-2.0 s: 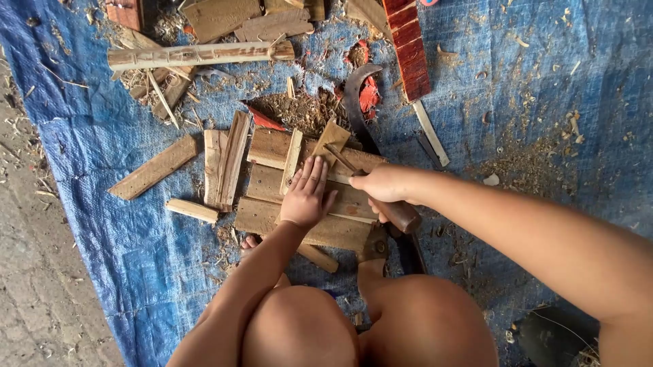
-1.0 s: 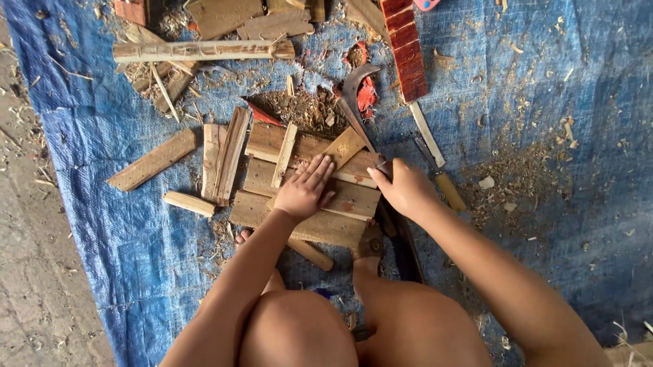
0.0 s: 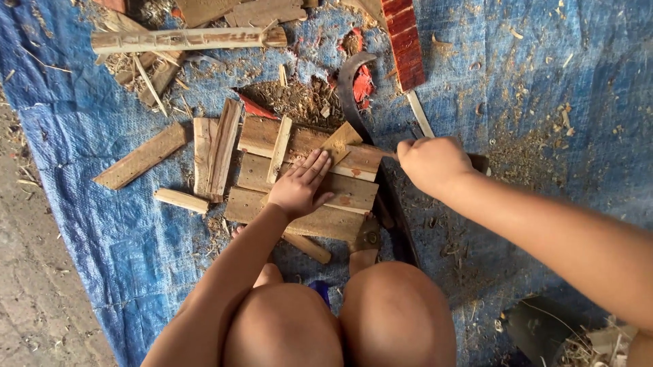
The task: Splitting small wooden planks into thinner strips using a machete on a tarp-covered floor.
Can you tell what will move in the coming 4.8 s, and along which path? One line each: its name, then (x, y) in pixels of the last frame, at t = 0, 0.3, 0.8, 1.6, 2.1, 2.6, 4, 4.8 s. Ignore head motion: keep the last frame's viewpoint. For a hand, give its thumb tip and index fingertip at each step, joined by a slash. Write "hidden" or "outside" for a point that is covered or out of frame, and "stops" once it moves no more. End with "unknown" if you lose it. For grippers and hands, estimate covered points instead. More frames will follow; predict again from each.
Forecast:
flat wooden plank with gouged hole: (326, 154) (329, 153) (328, 154) (327, 153) (303, 124) (317, 156) stops
chisel with dark wooden handle: (418, 157) (396, 164) (410, 164) (405, 166) (358, 150) (384, 171) (386, 177) (375, 175)
left hand: (334, 194)/(330, 159) (336, 197)/(332, 160) (333, 198)/(332, 160) (333, 198)/(331, 159) (325, 168)/(305, 132) (316, 190)/(317, 163) (320, 199)/(320, 161) (320, 199)/(319, 160)
right hand: (412, 154)/(417, 144) (391, 170)/(418, 186) (409, 163)/(415, 155) (407, 168)/(414, 155) (354, 158)/(376, 160) (384, 178)/(405, 172) (369, 175)/(393, 184) (369, 182)/(388, 190)

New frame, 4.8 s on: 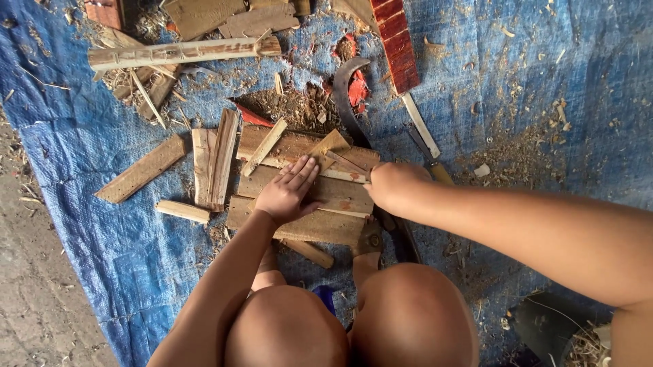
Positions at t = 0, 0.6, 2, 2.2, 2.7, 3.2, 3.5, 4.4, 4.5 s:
flat wooden plank with gouged hole: (316, 161) (309, 153) (307, 144) (307, 145) (315, 155) stops
chisel with dark wooden handle: (374, 178) (371, 164) (360, 174) (363, 176) (370, 175) (382, 182) (385, 177) (389, 161) (399, 156)
left hand: (321, 204)/(318, 166) (324, 198)/(312, 158) (325, 195)/(309, 153) (323, 196)/(308, 154) (322, 202)/(315, 162) stops
right hand: (369, 185)/(388, 192) (369, 170)/(381, 167) (334, 163)/(357, 191) (341, 165)/(360, 183) (358, 178)/(376, 178) (383, 191)/(398, 189) (385, 189)/(402, 180) (390, 161)/(398, 157) (390, 150)/(397, 138)

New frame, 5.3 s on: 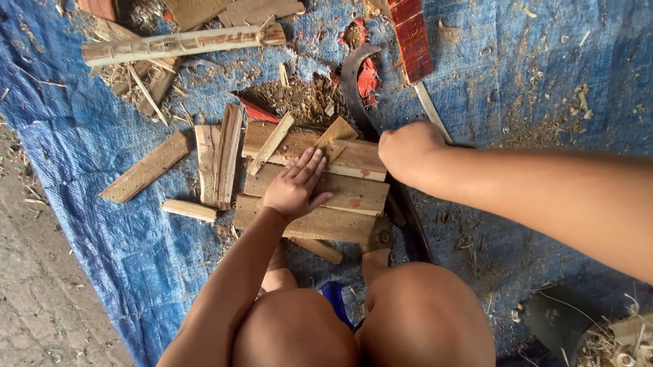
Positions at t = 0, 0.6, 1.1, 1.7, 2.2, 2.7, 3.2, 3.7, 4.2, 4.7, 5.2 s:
flat wooden plank with gouged hole: (322, 149) (321, 147) (320, 148) (296, 125) (293, 131) (283, 136) (292, 149) (297, 130) (313, 165) (302, 170) (302, 170)
chisel with dark wooden handle: (403, 149) (400, 153) (391, 185) (357, 148) (381, 136) (394, 191) (402, 187) (417, 183) (421, 188) (412, 180) (403, 177)
left hand: (333, 194)/(326, 158) (331, 192)/(325, 157) (331, 193)/(325, 157) (320, 168)/(303, 135) (310, 166)/(306, 140) (291, 158)/(294, 140) (303, 174)/(305, 153) (294, 151)/(303, 132) (312, 191)/(314, 179) (240, 232)/(235, 219) (222, 226)/(209, 216)
right hand: (394, 148)/(405, 151) (383, 156)/(401, 156) (366, 171)/(388, 187) (354, 158)/(375, 154) (362, 146)/(380, 147) (377, 178)/(369, 192) (392, 175)/(377, 185) (415, 170)/(402, 175) (418, 160)/(410, 168) (409, 176)/(414, 183) (407, 181)/(419, 179)

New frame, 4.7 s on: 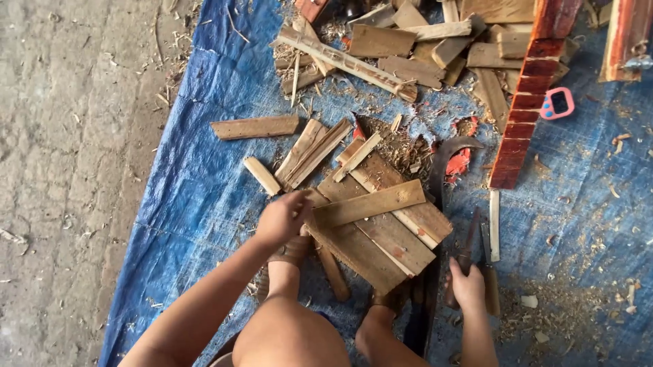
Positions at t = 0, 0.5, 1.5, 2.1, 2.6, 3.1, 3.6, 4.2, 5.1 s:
chisel with dark wooden handle: (464, 259) (452, 255) (460, 243) stops
long-handled hooked machete: (432, 270) (432, 270) (438, 256) (443, 255) (437, 250) stops
streaked split wooden plank: (318, 154) (318, 154) (328, 142) (329, 142) (324, 146) (318, 132) (331, 112) (318, 110) (312, 147)
left hand: (308, 205)/(310, 193) (285, 195)/(280, 182) (307, 175)/(298, 167) (305, 175)/(294, 171) (297, 178)/(293, 168) (299, 161)/(291, 162) (311, 145)/(313, 155) (302, 148)/(299, 144) (286, 171)/(273, 149)
right hand: (452, 261)/(452, 270) (445, 266)/(454, 272) (426, 274)/(439, 278) (430, 274)/(444, 276) stops

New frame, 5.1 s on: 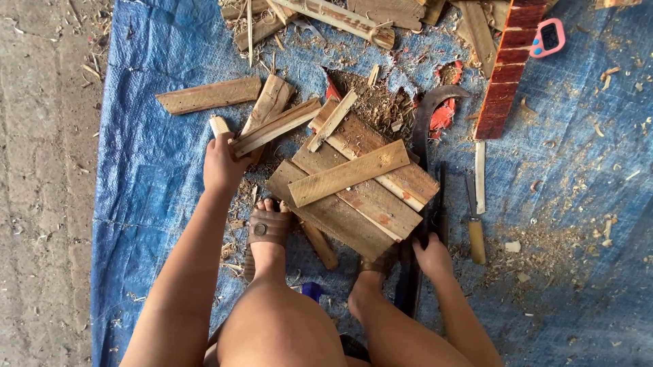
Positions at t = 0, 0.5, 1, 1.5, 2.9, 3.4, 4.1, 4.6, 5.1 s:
flat wooden plank with gouged hole: (349, 173) (349, 173) (349, 173) (356, 165) (256, 108) (247, 101) stops
long-handled hooked machete: (420, 224) (422, 226) (423, 227) (424, 222) (425, 220) (426, 221) (424, 224) (449, 219) (455, 214)
streaked split wooden plank: (276, 126) (280, 126) (283, 126) (283, 126) (283, 126) (283, 126) (280, 128) (361, 151) (381, 183)
thin pale wood strip: (333, 120) (333, 120) (337, 120) (315, 95) stops
left hand: (250, 159)/(230, 136) (264, 150)/(240, 125) (320, 147)/(305, 133) (340, 197)/(319, 173) (257, 137)/(240, 139) (243, 129)/(218, 116) (268, 147)/(257, 145) (330, 174)/(323, 172) (318, 160)/(316, 156)
right hand: (417, 239)/(431, 239) (418, 240)/(433, 239) (419, 242)/(434, 240) (421, 241)/(434, 240) (422, 241)/(433, 242) (423, 242)/(435, 240) (419, 244)/(431, 242) (449, 242)/(463, 243) (458, 240)/(446, 245)

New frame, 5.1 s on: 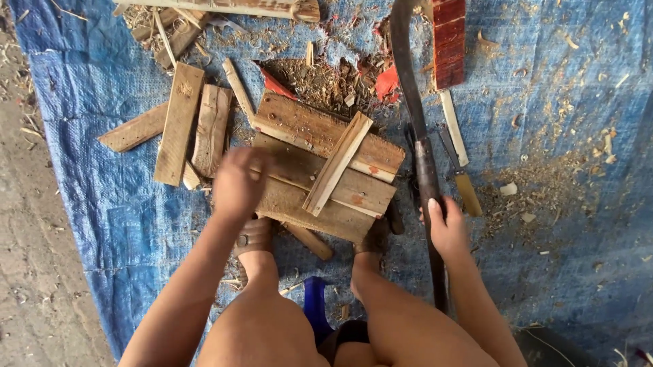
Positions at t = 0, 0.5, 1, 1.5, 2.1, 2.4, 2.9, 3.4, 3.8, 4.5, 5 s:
flat wooden plank with gouged hole: (179, 123) (182, 121) (237, 124) (275, 144) stops
long-handled hooked machete: (426, 173) (410, 173) (404, 174) (400, 182) (403, 190) (397, 185) (396, 184) (394, 184) (394, 183) (395, 196) (394, 194)
streaked split wooden plank: (338, 164) (338, 164) (338, 164) (338, 164) (341, 162) (346, 157) (340, 140) stops
left hand: (265, 160)/(262, 157) (193, 163)/(157, 143) (245, 161)/(229, 147) (259, 182)/(253, 171) (335, 191)/(319, 158) (332, 184)/(324, 158) (322, 160)/(317, 156) (317, 159)/(313, 155) (312, 161)/(312, 156) (314, 154)/(312, 151) (322, 156)/(312, 153)
right hand: (435, 200)/(425, 208) (408, 207)/(403, 216) (401, 215)/(393, 221) (394, 227)/(396, 236) (393, 248)/(394, 242) (395, 223)/(398, 233) (403, 209)/(405, 217) (404, 210)/(403, 214) (405, 210)/(408, 209) (402, 221)/(401, 236) (403, 222)/(403, 227)

